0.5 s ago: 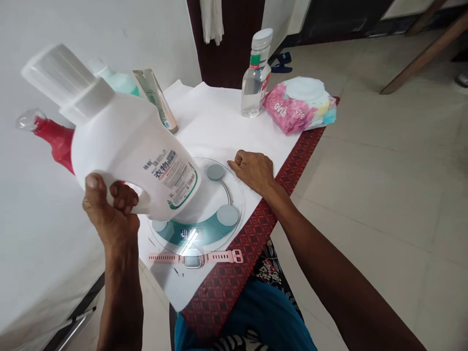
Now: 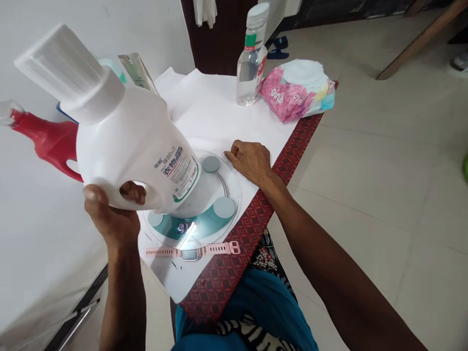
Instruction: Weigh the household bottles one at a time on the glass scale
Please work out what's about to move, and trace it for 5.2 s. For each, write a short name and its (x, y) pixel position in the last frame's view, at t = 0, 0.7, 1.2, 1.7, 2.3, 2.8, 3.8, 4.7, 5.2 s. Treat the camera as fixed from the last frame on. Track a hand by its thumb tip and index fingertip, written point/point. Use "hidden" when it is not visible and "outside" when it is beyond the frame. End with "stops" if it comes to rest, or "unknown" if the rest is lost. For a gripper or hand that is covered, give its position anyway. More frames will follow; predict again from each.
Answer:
large white detergent jug: (132, 141) (133, 145) (133, 145) (158, 87) (249, 53) (254, 61) stops
beige conditioner tube: (139, 76) (139, 76) (139, 76) (139, 76) (139, 76) (139, 76) (139, 76) (144, 124) (147, 153)
left hand: (85, 177)/(115, 199) (121, 189)/(130, 199) (89, 203)/(132, 196) (128, 78)/(129, 139) (211, 32)/(223, 79) (158, 82)/(154, 101) (177, 92)/(142, 84) unknown
right hand: (227, 153)/(230, 157) (226, 153)/(230, 156) (227, 152)/(228, 156) (237, 135)/(233, 146) (238, 135)/(234, 151) (238, 136)/(237, 155) (234, 140)/(238, 157) (231, 142)/(234, 155) (229, 148)/(233, 157)

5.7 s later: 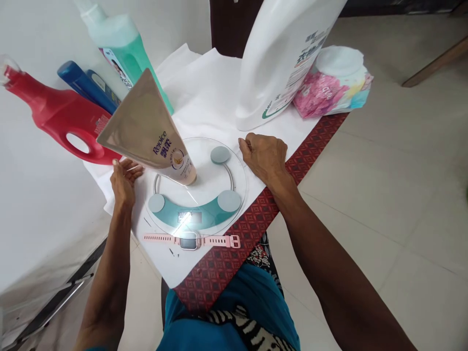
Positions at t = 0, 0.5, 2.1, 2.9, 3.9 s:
beige conditioner tube: (152, 137) (152, 137) hidden outside outside
translucent bottle of green liquid: (126, 57) (126, 57) (126, 57) (121, 64) (123, 108)
left hand: (112, 155)/(130, 160) (124, 159)/(136, 167) unknown

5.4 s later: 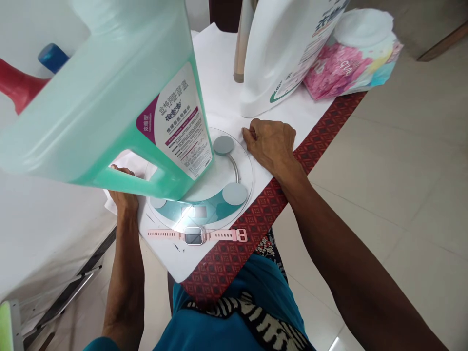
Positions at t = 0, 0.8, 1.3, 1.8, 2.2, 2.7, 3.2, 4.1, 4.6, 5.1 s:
translucent bottle of green liquid: (132, 107) (128, 49) outside (198, 12) stops
red detergent bottle: (20, 86) (20, 86) (20, 86) (20, 86) (56, 119) (46, 123) (20, 120) (139, 127) stops
left hand: (115, 163)/(125, 177) (88, 12)/(115, 117) outside/(178, 17) (183, 35)/(167, 55) (52, 121)/(44, 141) (52, 128)/(65, 153) outside/(54, 192) unknown
right hand: (244, 130)/(247, 134) (245, 126)/(242, 132) (244, 128)/(244, 137) (245, 133)/(248, 144) (244, 134)/(248, 144) (244, 131)/(249, 140) (244, 129)/(247, 134) stops

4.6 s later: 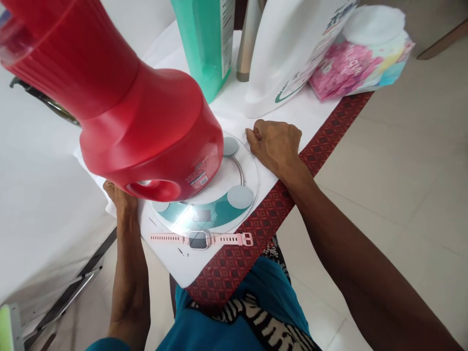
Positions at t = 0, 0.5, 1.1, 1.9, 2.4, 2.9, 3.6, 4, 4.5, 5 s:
red detergent bottle: (143, 127) (143, 127) (90, 36) (155, 16) (157, 23) stops
blue shampoo bottle: (63, 69) (63, 69) (63, 69) (63, 69) (63, 69) (73, 80) (133, 123) (153, 141) stops

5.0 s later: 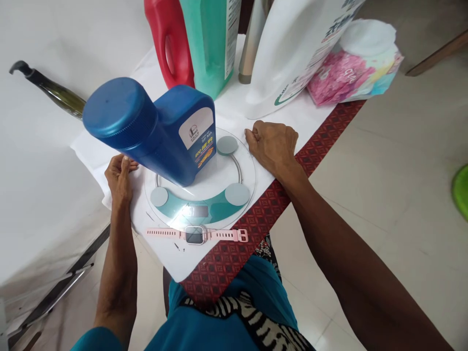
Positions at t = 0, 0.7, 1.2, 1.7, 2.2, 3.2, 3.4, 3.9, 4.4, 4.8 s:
blue shampoo bottle: (157, 132) (156, 139) (160, 45) (218, 41) (226, 51) stops
dark olive pump bottle: (55, 93) (55, 93) (55, 93) (55, 93) (55, 93) (61, 130) (67, 125) (180, 135) (186, 134) (186, 134)
left hand: (127, 153)/(129, 162) (186, 161)/(165, 159) (195, 74)/(164, 60) (245, 51)/(211, 35) (182, 87)/(152, 66) (68, 122)/(60, 126) (92, 124)/(86, 126) (211, 158)/(185, 139) (65, 102)/(99, 119) (138, 116)/(142, 130)

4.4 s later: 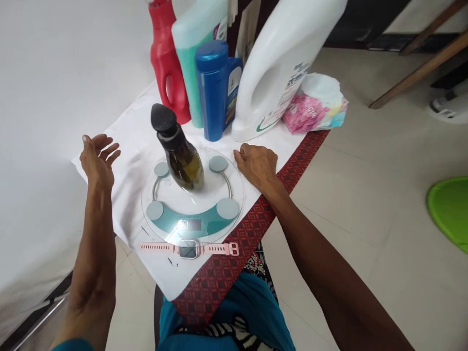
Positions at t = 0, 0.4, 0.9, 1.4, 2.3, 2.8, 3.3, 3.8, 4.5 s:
blue shampoo bottle: (217, 90) (217, 90) (217, 90) (217, 90) (217, 90) (217, 90) (215, 93) (194, 86) (165, 152)
dark olive pump bottle: (181, 156) (181, 156) (181, 156) (192, 158) (282, 117) (278, 115) stops
left hand: (80, 125)/(105, 138) (140, 137)/(143, 148) (150, 148)/(149, 150) (149, 149)/(148, 151) (150, 151)/(149, 152) (147, 150)/(147, 152) (224, 99)/(202, 90) (202, 90)/(179, 89) (176, 168)/(154, 153)
right hand: (237, 152)/(238, 158) (236, 153)/(240, 161) (224, 157)/(239, 161) (167, 180)/(193, 158) (243, 132)/(285, 115) (243, 168)/(250, 183) (246, 169)/(250, 182) stops

